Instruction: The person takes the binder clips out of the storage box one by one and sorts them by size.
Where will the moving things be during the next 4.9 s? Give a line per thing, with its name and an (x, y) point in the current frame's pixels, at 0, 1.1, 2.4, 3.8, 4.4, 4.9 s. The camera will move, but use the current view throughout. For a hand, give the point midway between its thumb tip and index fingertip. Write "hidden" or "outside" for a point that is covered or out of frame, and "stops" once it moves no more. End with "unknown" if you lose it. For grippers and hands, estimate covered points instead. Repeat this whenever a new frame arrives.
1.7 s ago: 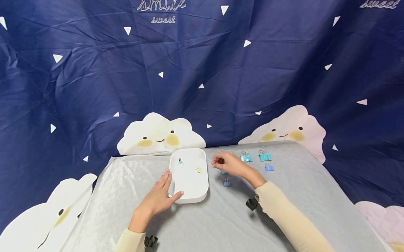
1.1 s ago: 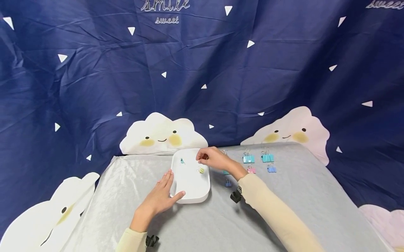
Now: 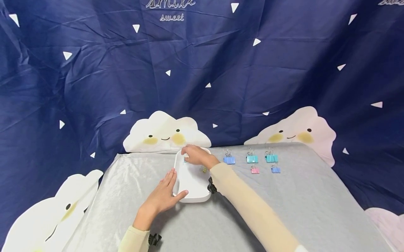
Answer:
small teal binder clip: hidden hidden (194, 169) (215, 163) (230, 165) (243, 170)
right hand: (188, 157) (194, 171) (201, 166) (220, 161) (237, 164) (251, 170)

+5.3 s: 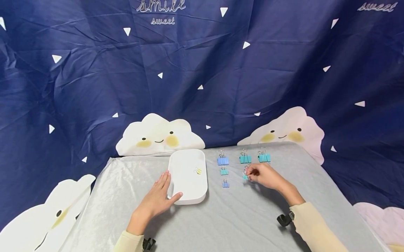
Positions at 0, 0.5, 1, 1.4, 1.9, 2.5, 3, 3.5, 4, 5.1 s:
small teal binder clip: (245, 176) (251, 183) stops
right hand: (254, 176) (259, 182) (258, 182) (258, 182) (259, 181) (258, 177) (247, 166) (229, 160) (207, 156) (198, 167)

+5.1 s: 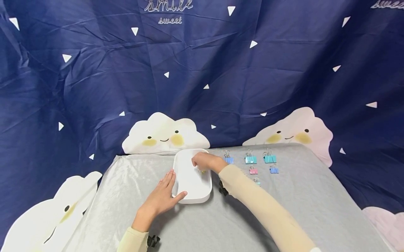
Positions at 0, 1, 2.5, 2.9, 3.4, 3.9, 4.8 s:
small yellow binder clip: hidden hidden (199, 166) (205, 162) (214, 159) (228, 157) (253, 164)
right hand: (203, 166) (204, 169) (203, 164) (209, 160) (219, 157) (234, 155) (260, 162)

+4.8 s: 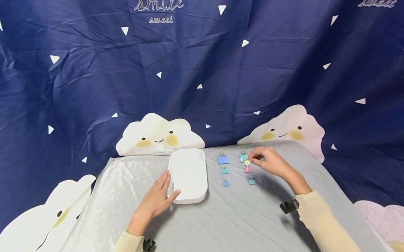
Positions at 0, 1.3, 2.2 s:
small yellow binder clip: (247, 162) (272, 178) (273, 180)
right hand: (254, 160) (279, 177) (280, 179)

